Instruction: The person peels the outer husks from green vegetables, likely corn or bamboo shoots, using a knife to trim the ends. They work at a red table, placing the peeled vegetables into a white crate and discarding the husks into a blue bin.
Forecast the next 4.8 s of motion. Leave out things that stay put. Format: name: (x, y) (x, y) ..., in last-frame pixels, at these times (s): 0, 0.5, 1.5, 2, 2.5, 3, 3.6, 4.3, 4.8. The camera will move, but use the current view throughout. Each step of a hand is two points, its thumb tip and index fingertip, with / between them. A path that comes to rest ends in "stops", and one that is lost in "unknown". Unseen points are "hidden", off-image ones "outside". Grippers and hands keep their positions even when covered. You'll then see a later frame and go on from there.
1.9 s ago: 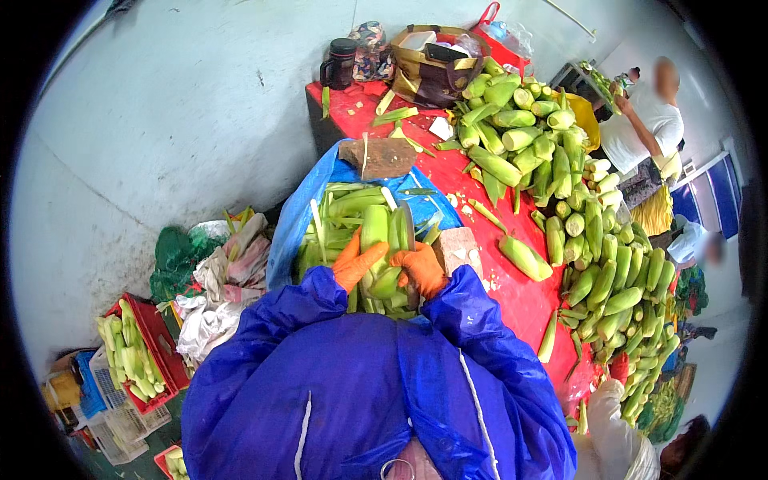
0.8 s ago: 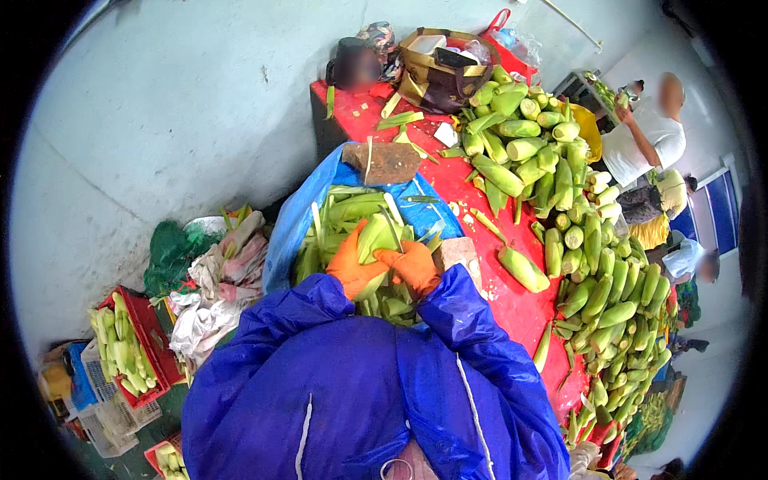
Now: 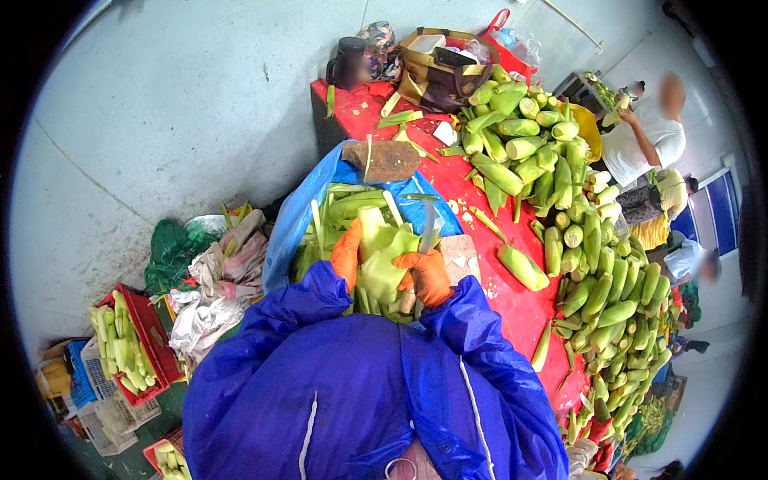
small knife: (428, 228) (471, 225) (439, 240) (445, 251) hidden hidden (478, 216) (462, 204) (462, 204)
ear of corn: (373, 240) (319, 231) (412, 259) (417, 268) (449, 274) (489, 427) hidden hidden hidden
left hand: (354, 221)/(381, 223) (281, 206)/(317, 191) (405, 240)/(412, 221) (405, 246)/(412, 241) (422, 275)/(441, 244) (395, 247)/(400, 238) (361, 212)/(364, 201) (448, 57)/(440, 41) (450, 67)/(438, 61)
right hand: (397, 259)/(393, 254) (441, 243)/(438, 242) (421, 266)/(410, 259) (427, 277)/(414, 266) (435, 286)/(475, 239) (496, 421)/(496, 423) (472, 218)/(473, 211) (452, 211)/(449, 221) (454, 211)/(449, 219)

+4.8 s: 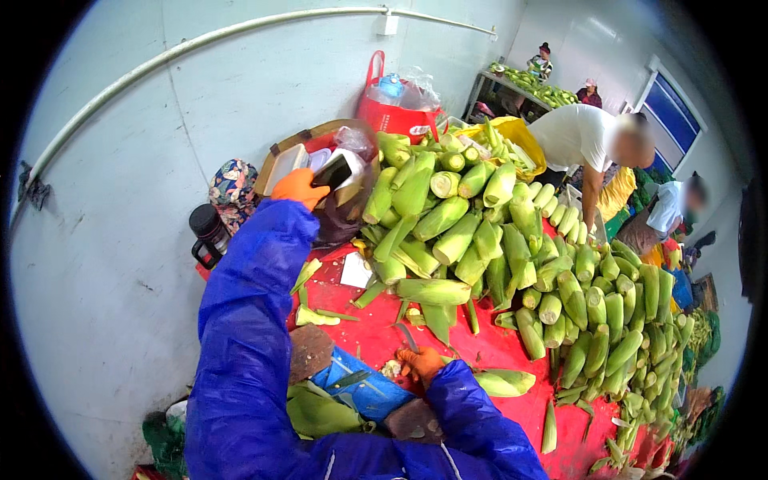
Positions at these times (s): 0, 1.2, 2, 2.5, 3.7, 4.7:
small knife: (408, 338) (409, 324) (438, 387) (422, 384) (414, 394) (479, 377)
black smartphone: (334, 174) (275, 433) (241, 375) (250, 348) hidden (255, 216)
left hand: (326, 189)/(310, 184) (249, 420)/(276, 401) (216, 352)/(260, 342) (232, 326)/(271, 324) (269, 211)/(260, 209) (296, 348)/(302, 327)
right hand: (401, 353)/(400, 360) (401, 337)/(398, 342) (421, 397)/(416, 396) (414, 396)/(410, 400) (405, 405)/(405, 411) (458, 387)/(462, 376)

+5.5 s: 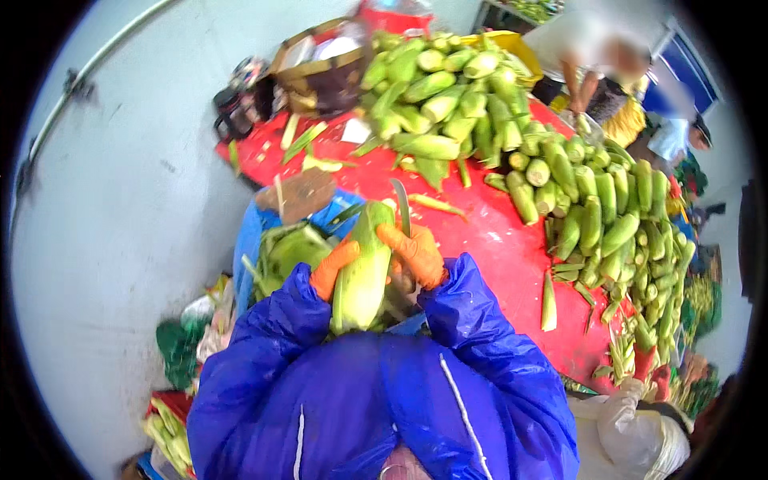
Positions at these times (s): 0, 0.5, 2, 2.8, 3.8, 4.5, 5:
small knife: (403, 210) (333, 286) hidden (299, 323) hidden (317, 276) (345, 259)
ear of corn: (362, 270) (313, 285) (283, 331) (313, 309) (303, 303) (320, 293) (327, 292)
left hand: (351, 242)/(380, 232) (275, 268)/(300, 257) (256, 333)/(261, 319) (275, 295)/(301, 281) (269, 294)/(302, 284) (305, 288)/(307, 271) (299, 289)/(311, 275)
right hand: (388, 232)/(381, 236) (329, 302)/(322, 265) (290, 334)/(261, 334) (306, 326)/(287, 297) (333, 266)/(338, 271) (316, 307)/(327, 306) (335, 294)/(332, 292)

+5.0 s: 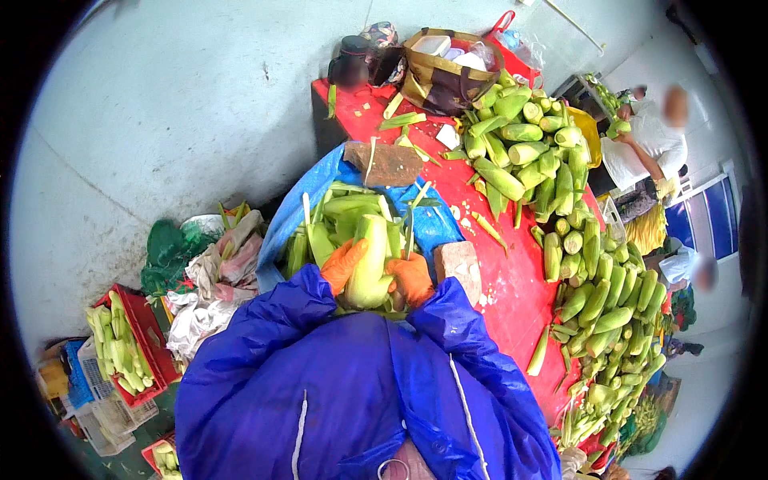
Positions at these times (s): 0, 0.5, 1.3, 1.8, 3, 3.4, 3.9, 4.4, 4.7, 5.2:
small knife: (410, 238) (462, 226) (413, 223) (458, 227) hidden (484, 412) (515, 351) (535, 295) (544, 266) (485, 271)
ear of corn: (368, 260) (358, 253) (365, 267) (360, 251) (488, 410) hidden hidden hidden hidden hidden
ear of corn: (552, 257) (552, 257) (552, 257) (552, 257) (552, 257) (552, 257) (552, 257) (543, 255) (532, 248) (397, 245)
left hand: (365, 245)/(372, 238) (353, 244)/(364, 234) (361, 265)/(373, 242) (352, 238)/(371, 222) (384, 268)/(393, 229) (364, 259)/(377, 229) (375, 282)/(386, 266) (346, 271)/(350, 252) (417, 252)/(429, 226) (395, 224)/(408, 223)
right hand: (387, 265)/(383, 262) (430, 256)/(426, 253) (390, 254)/(390, 265) (431, 253)/(422, 260) (488, 410)/(508, 408) (490, 399)/(483, 386) (537, 310)/(537, 311) (531, 269)/(537, 276) (530, 265)/(518, 279) (428, 293)/(429, 267)

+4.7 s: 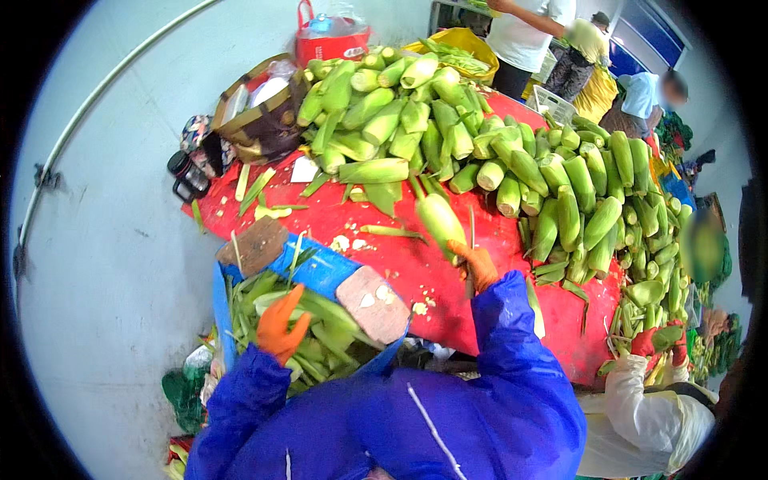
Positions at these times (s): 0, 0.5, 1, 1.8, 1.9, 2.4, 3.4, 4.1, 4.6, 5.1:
small knife: (472, 230) (391, 291) (295, 355) (289, 354) (283, 342) (396, 242) (322, 305) (307, 303) (297, 302) (352, 282)
ear of corn: (440, 224) (286, 324) (287, 343) (287, 354) (285, 352) (272, 373) (296, 342) (274, 340) (277, 342) (253, 329)
left hand: (306, 320)/(300, 291) (271, 309)/(287, 297) (267, 325)/(280, 316) (267, 330)/(284, 326) (267, 330)/(284, 326) (251, 354)/(284, 341) (287, 333)/(296, 314) (244, 325)/(268, 306) (262, 336)/(264, 308) (219, 328)/(243, 308)
right hand: (451, 243)/(454, 261) (334, 353)/(323, 328) (315, 347)/(276, 312) (286, 362)/(276, 343) (285, 356)/(281, 343) (368, 250)/(364, 263) (314, 343)/(314, 342) (301, 334)/(315, 305) (293, 338)/(292, 334) (337, 317)/(334, 316)

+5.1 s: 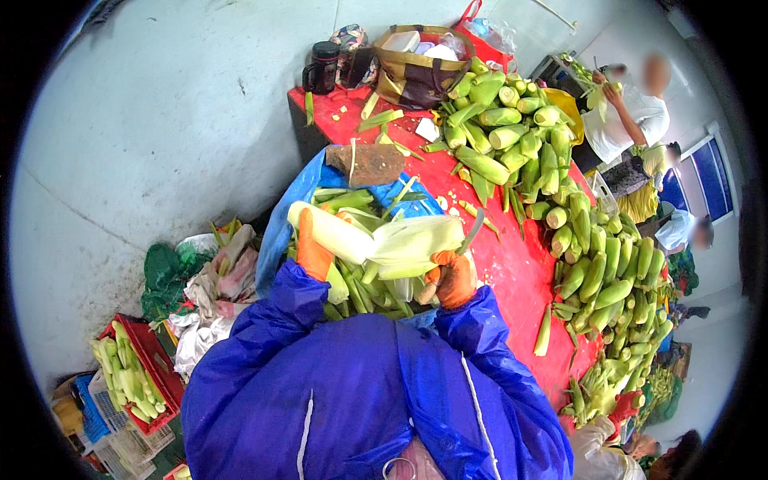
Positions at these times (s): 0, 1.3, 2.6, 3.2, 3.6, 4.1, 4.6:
small knife: (472, 233) (490, 410) (529, 281) (395, 275) (382, 271) (374, 269) hidden
ear of corn: (331, 233) (486, 393) hidden hidden hidden hidden hidden
ear of corn: (574, 278) (574, 278) (509, 258) (390, 238) (377, 255) (370, 269) (357, 267)
left hand: (300, 214)/(328, 209) (361, 223)/(371, 222) (477, 271)/(513, 244) (368, 212)/(396, 219) (358, 223)/(383, 226) (356, 234)/(385, 242) (338, 233)/(376, 241)
right hand: (443, 255)/(434, 254) (510, 400)/(508, 404) (521, 287)/(501, 287) (423, 279)/(422, 235) (403, 270)/(397, 224) (382, 280)/(379, 247) (460, 222)/(440, 231)

